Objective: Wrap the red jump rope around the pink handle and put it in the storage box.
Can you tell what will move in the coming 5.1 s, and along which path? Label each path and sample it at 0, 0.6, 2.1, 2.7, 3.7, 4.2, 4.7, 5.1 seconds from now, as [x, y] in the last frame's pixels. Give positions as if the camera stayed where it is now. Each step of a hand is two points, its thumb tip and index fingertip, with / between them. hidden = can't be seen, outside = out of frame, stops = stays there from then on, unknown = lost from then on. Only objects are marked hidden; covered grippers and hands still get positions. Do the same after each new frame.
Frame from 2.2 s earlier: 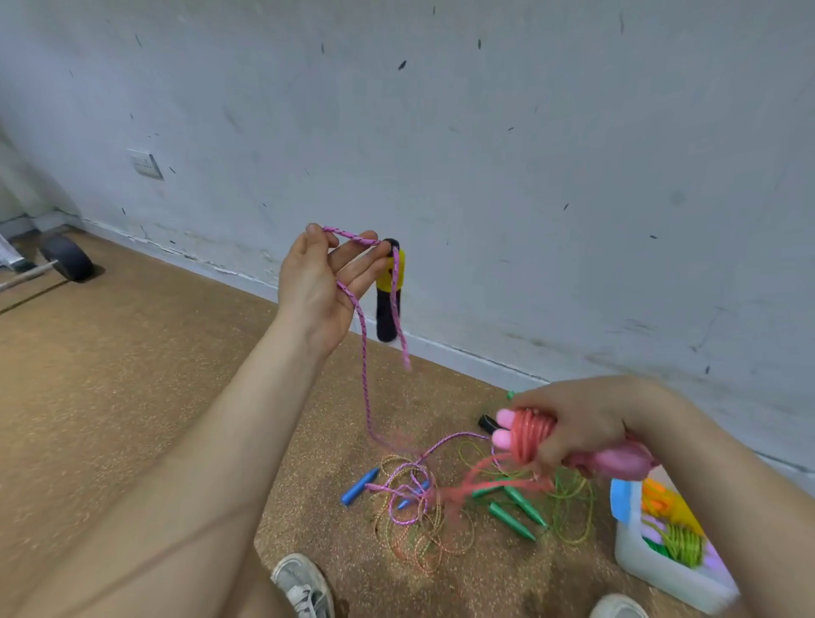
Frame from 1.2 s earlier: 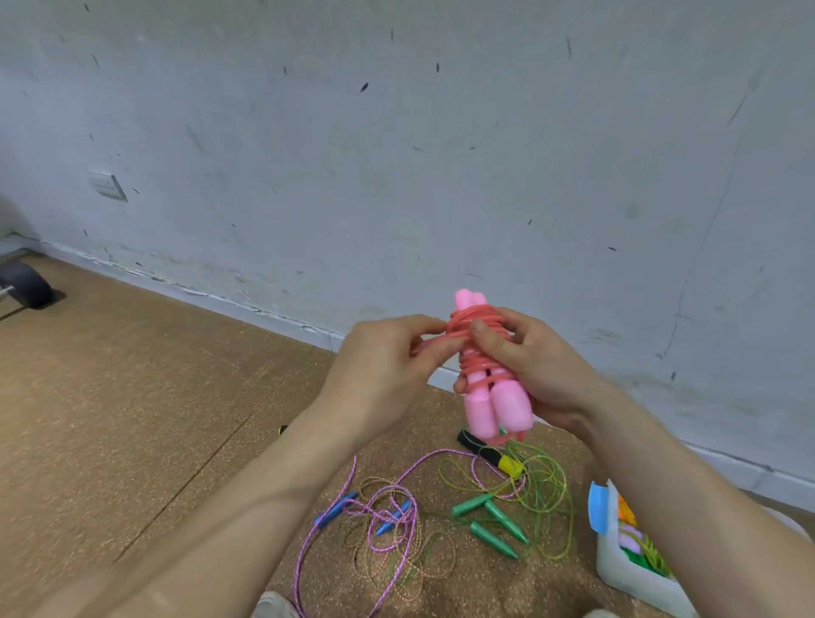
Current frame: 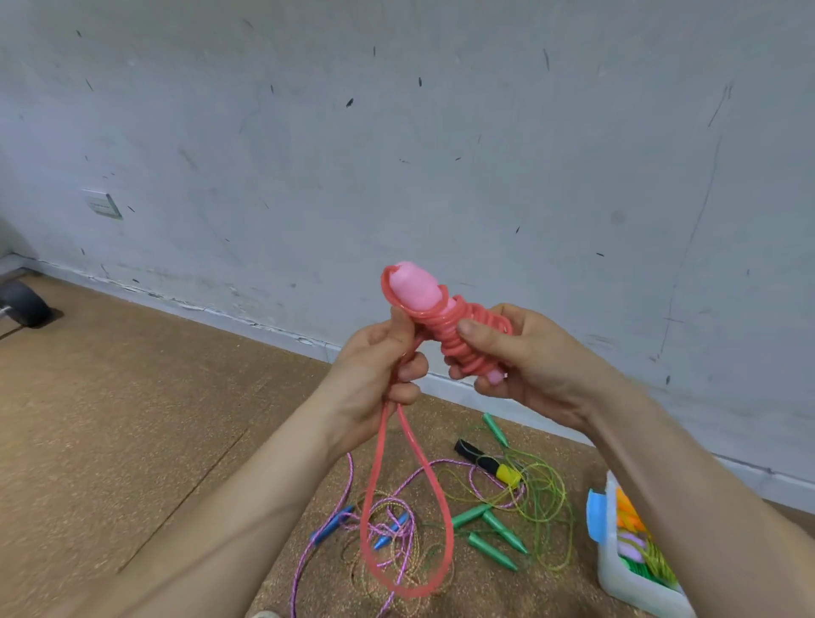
red jump rope with pink handles: [448, 321] [462, 362] [448, 363] [459, 388] [460, 381] [457, 389] [457, 374] [463, 397]
left hand: [415, 303]/[436, 333] [436, 381]/[416, 373] [417, 339]/[424, 338] [377, 374]/[378, 368] [406, 308]/[418, 306] [437, 331]/[421, 351] [438, 350]/[436, 362] [411, 377]/[417, 346]
right hand: [452, 329]/[462, 328] [446, 374]/[467, 341] [433, 352]/[433, 352] [438, 379]/[445, 389] [444, 369]/[428, 299] [451, 373]/[439, 292] [450, 373]/[425, 297] [453, 378]/[433, 298]

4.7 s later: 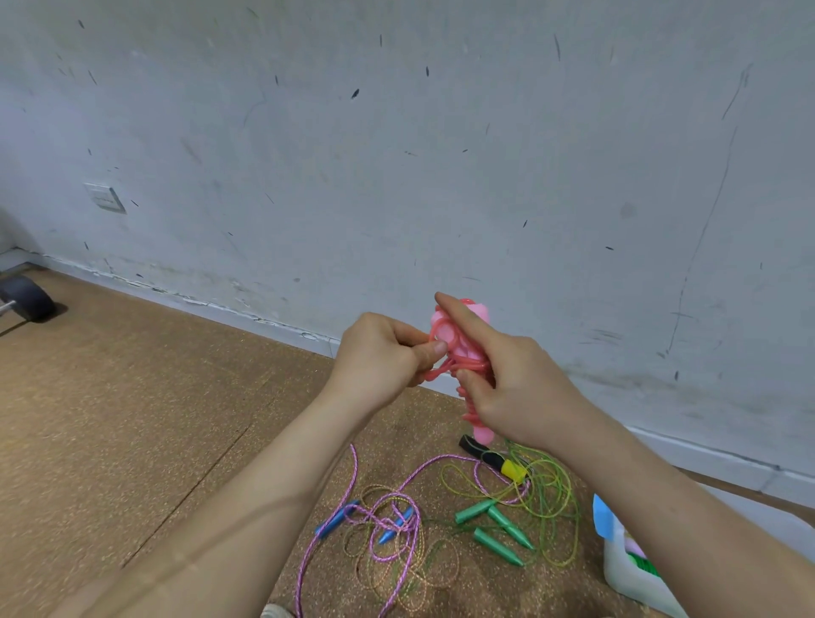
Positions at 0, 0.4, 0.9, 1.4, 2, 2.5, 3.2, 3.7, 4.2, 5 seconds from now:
red jump rope with pink handles: [467, 367] [473, 390] [472, 391] [474, 403] [488, 412] [498, 401] [453, 417] [577, 437] outside [673, 549]
left hand: [447, 343]/[445, 355] [419, 370]/[425, 339] [462, 338]/[461, 341] [434, 311]/[451, 305] [459, 329]/[432, 320] [468, 364]/[461, 363] [422, 402]/[431, 406] [569, 405]/[570, 378] [803, 447]/[781, 408] [641, 506]/[643, 509]
right hand: [460, 366]/[435, 289] [463, 371]/[443, 289] [461, 368]/[445, 287] [470, 397]/[444, 299] [424, 373]/[436, 347] [491, 363]/[452, 335] [441, 438]/[410, 382] [577, 468]/[556, 326] outside [677, 563]/[680, 559]

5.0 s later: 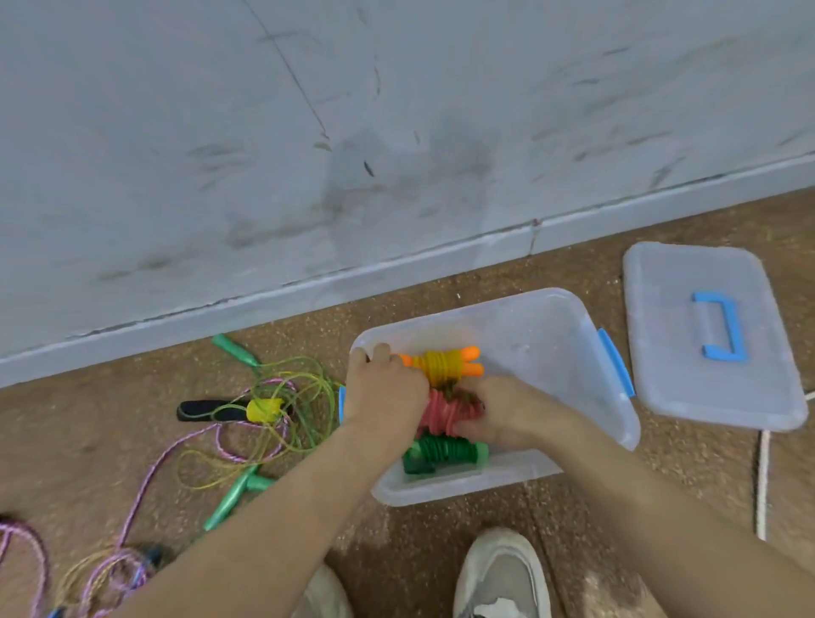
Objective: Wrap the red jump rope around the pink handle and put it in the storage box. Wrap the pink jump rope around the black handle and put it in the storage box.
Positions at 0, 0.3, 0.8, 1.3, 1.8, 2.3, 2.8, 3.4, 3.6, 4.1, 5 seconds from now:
red jump rope with pink handles: [446, 412] [436, 400] [435, 399] [405, 430] stops
pink jump rope with black and yellow handles: [127, 535] [127, 535] [127, 535] [127, 535] [122, 587] outside hidden outside outside outside outside
left hand: [392, 390]/[400, 387] [403, 428]/[375, 412] [403, 429]/[405, 417] outside outside outside unknown
right hand: [454, 427]/[459, 412] [459, 417]/[453, 379] [439, 409]/[441, 403] [16, 499]/[24, 467] [158, 589]/[157, 562] outside unknown

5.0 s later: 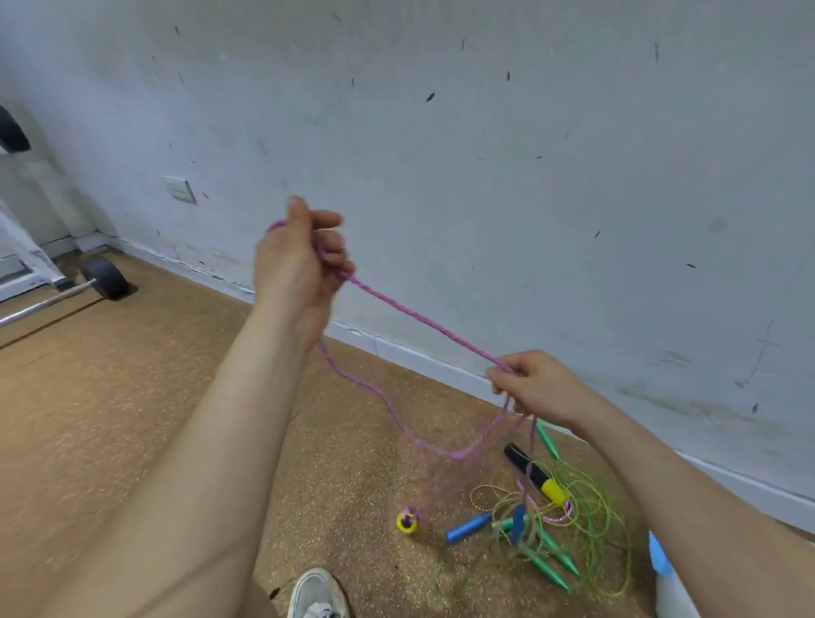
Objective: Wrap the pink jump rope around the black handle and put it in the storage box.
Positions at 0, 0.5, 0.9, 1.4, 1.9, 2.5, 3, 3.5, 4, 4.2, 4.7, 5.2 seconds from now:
pink jump rope with black and yellow handles: [446, 370] [510, 437] [452, 400] [463, 419] [423, 365] [449, 405] [453, 397] [443, 381] [426, 385] [417, 379] [422, 376] [472, 390]
tan jump rope with blue handles: [497, 529] [497, 529] [497, 529] [497, 529] [497, 529] [452, 470] [498, 513] [474, 469] [460, 466] [463, 474] [535, 554] [535, 554]
left hand: [294, 198]/[334, 217] [463, 311]/[474, 343] [235, 217]/[261, 242] [508, 373]/[508, 347] [416, 248]/[420, 250] [487, 352]/[488, 356] [483, 317]/[468, 327] [463, 286]/[460, 302] [457, 296]/[450, 312] [440, 288]/[438, 305] [427, 263]/[429, 288] [453, 332]/[449, 315]
right hand: [484, 372]/[493, 395] [441, 328]/[459, 367] [506, 429]/[522, 453] [477, 298]/[470, 327] [445, 422]/[444, 437] [538, 205]/[507, 235] [471, 354]/[456, 342] [498, 385]/[486, 377] [456, 361]/[462, 358] [504, 374]/[496, 375] [468, 368]/[456, 390] [457, 377]/[445, 384]

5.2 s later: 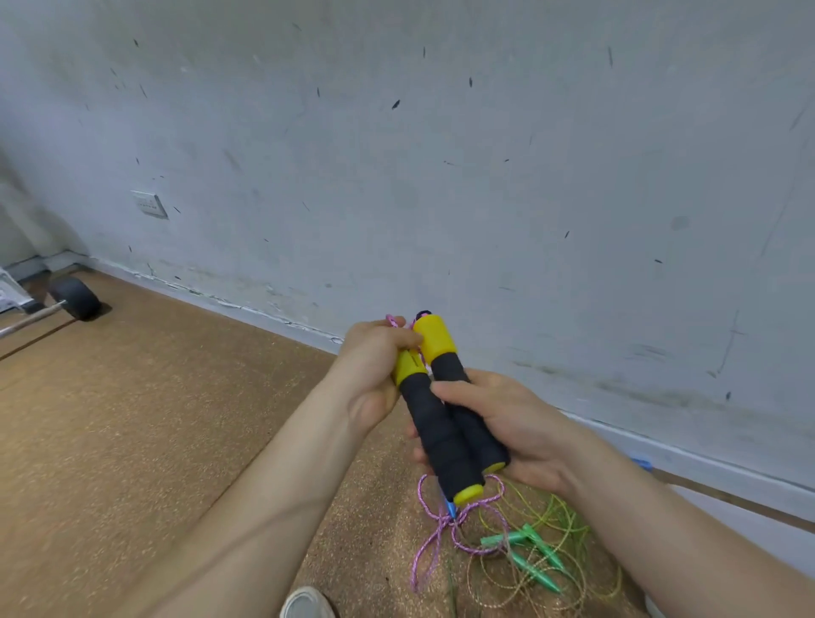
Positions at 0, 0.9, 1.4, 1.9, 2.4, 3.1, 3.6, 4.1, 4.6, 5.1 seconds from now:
pink jump rope with black and yellow handles: [442, 401] [457, 393] [509, 345] [453, 458] [448, 464] [467, 351] [463, 383] [481, 431] [446, 462] [496, 321]
left hand: [423, 342]/[419, 325] [408, 290]/[393, 338] [454, 367]/[446, 379] [463, 439]/[456, 428] [440, 423]/[443, 416] [449, 375]/[458, 367] [453, 408]/[439, 406] [481, 420]/[453, 402] [450, 453]/[448, 431] [446, 370]/[458, 396]
right hand: [426, 389]/[416, 396] [448, 432]/[437, 369] [491, 366]/[505, 337] [455, 466]/[448, 431] [493, 474]/[460, 455] [475, 395]/[478, 361] [494, 412]/[490, 390] [483, 407]/[478, 422] [481, 457]/[475, 442] [494, 367]/[507, 367]

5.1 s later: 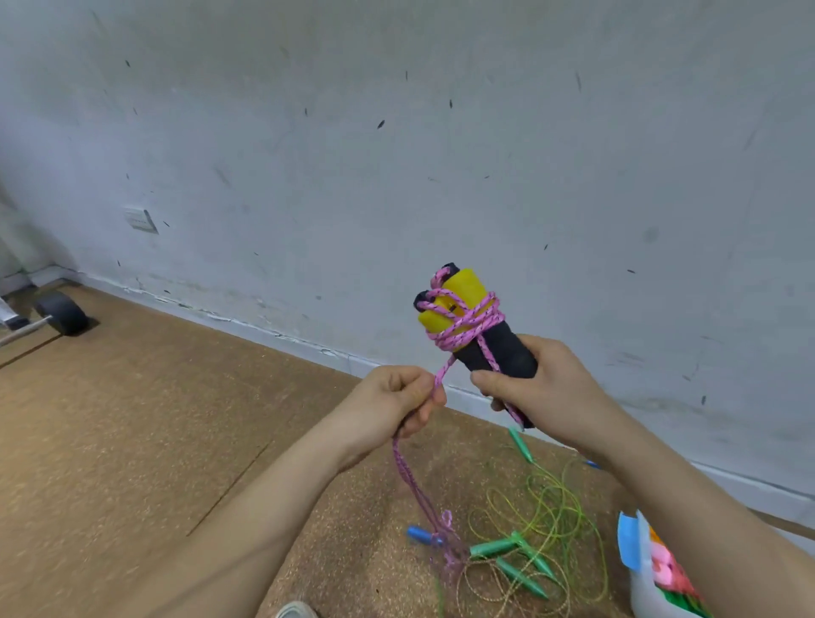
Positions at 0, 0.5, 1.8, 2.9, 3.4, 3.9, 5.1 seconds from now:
pink jump rope with black and yellow handles: [474, 331] [459, 369] [454, 363] [465, 414] [433, 461] [429, 476] [455, 446]
left hand: [428, 379]/[440, 403] [436, 422]/[445, 410] [428, 393]/[441, 404] [453, 421]/[443, 417] [466, 440]/[455, 422] [404, 430]/[412, 426] [469, 414]/[458, 404]
right hand: [472, 375]/[485, 375] [482, 404]/[499, 388] [470, 413]/[483, 363] [480, 431]/[475, 410] [444, 488]/[496, 456] [454, 498]/[469, 491] [458, 374]/[494, 414]

